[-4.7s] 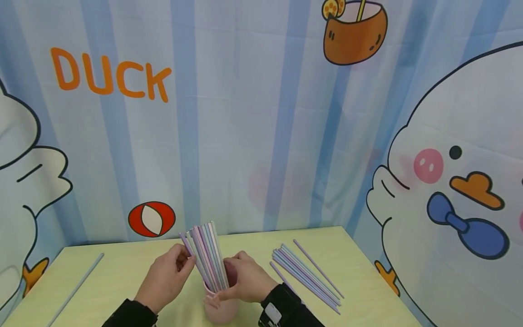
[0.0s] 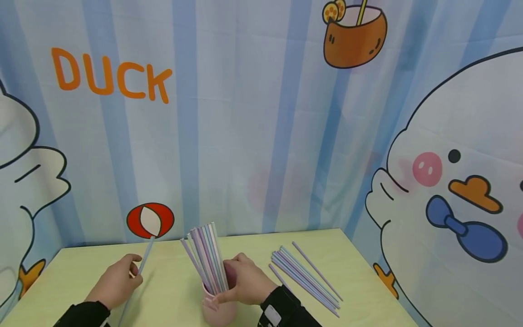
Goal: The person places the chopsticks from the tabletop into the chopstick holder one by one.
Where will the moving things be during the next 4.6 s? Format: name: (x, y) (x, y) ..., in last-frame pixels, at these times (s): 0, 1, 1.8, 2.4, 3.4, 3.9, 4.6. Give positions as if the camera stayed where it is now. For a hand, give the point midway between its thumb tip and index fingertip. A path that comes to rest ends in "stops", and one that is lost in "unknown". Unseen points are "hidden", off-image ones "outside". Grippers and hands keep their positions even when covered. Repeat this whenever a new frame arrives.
light blue straw-like chopstick: (136, 278) (168, 243) (185, 250) (195, 267) hidden hidden hidden
left hand: (150, 261) (172, 224) (187, 234) (198, 255) (226, 268) stops
right hand: (218, 276) (218, 276) (217, 276) (221, 270) (229, 267) (256, 256) (278, 273)

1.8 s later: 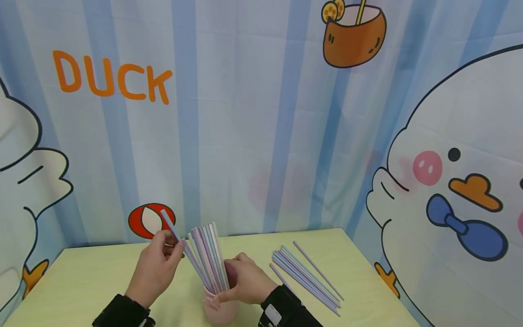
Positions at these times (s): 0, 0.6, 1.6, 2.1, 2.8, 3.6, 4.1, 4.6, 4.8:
light blue straw-like chopstick: (186, 250) (196, 266) hidden hidden hidden hidden hidden hidden hidden
purple straw-like chopstick: (288, 285) (288, 285) (288, 285) (286, 285) (285, 285) (278, 273) (263, 244) (244, 226) (239, 224)
left hand: (188, 234) (199, 255) (227, 267) (226, 269) stops
right hand: (218, 275) (222, 270) (230, 267) (257, 256) (278, 272) (271, 257) (258, 215) (248, 198) (243, 201)

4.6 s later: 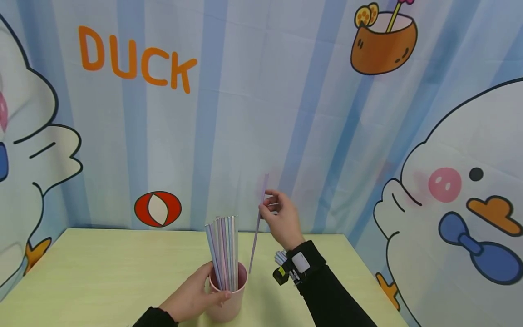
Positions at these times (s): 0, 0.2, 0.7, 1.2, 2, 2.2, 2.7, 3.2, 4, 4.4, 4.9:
purple straw-like chopstick: (257, 224) (253, 222) (245, 236) (241, 249) (240, 256) stops
purple straw-like chopstick: hidden hidden hidden hidden hidden hidden (307, 286) (305, 285) (300, 286) (294, 288) (284, 277)
right hand: (261, 197) (257, 199) (249, 212) (243, 226) (246, 237) (259, 239) (290, 258) (291, 270) (287, 272) (284, 274) (276, 264)

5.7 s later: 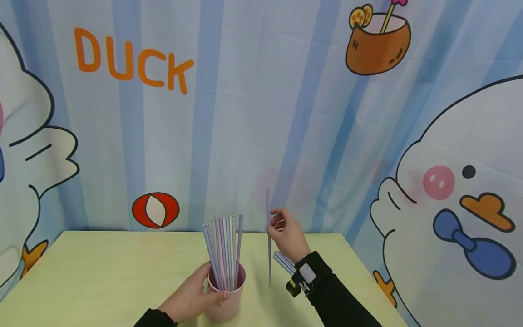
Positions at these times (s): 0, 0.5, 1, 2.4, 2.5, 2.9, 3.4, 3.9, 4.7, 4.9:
purple straw-like chopstick: (269, 238) (260, 221) (248, 233) (240, 257) stops
light blue straw-like chopstick: hidden hidden hidden hidden hidden (304, 283) (303, 282) (301, 282) (286, 288) (283, 286)
right hand: (268, 216) (263, 202) (251, 213) (256, 243) (263, 245) (285, 257) (290, 268) (289, 270) (278, 275) (275, 273)

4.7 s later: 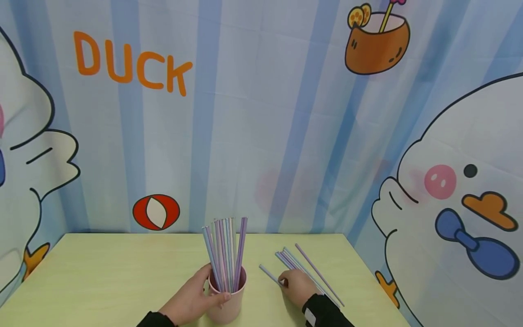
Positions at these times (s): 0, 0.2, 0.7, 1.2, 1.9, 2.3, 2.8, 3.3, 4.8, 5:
light blue straw-like chopstick: (288, 290) (284, 287) (278, 270) (270, 241) (257, 225) (251, 231) (247, 245) (244, 255) stops
right hand: (279, 276) (276, 274) (270, 250) (268, 220) (259, 209) (253, 219) (248, 231) (246, 242) (292, 267) (293, 269)

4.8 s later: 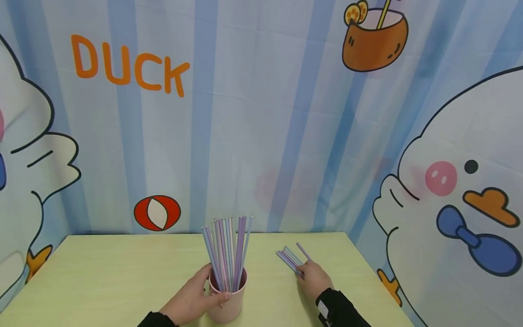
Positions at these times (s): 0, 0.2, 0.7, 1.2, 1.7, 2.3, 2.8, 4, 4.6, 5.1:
light blue straw-like chopstick: (306, 282) (306, 282) (304, 281) (293, 284) (283, 286) (278, 264) (272, 227) (251, 237) (246, 250) (245, 255)
right hand: (293, 266) (294, 268) (293, 270) (285, 274) (277, 274) (272, 245) (271, 216) (253, 225) (247, 241) (247, 248)

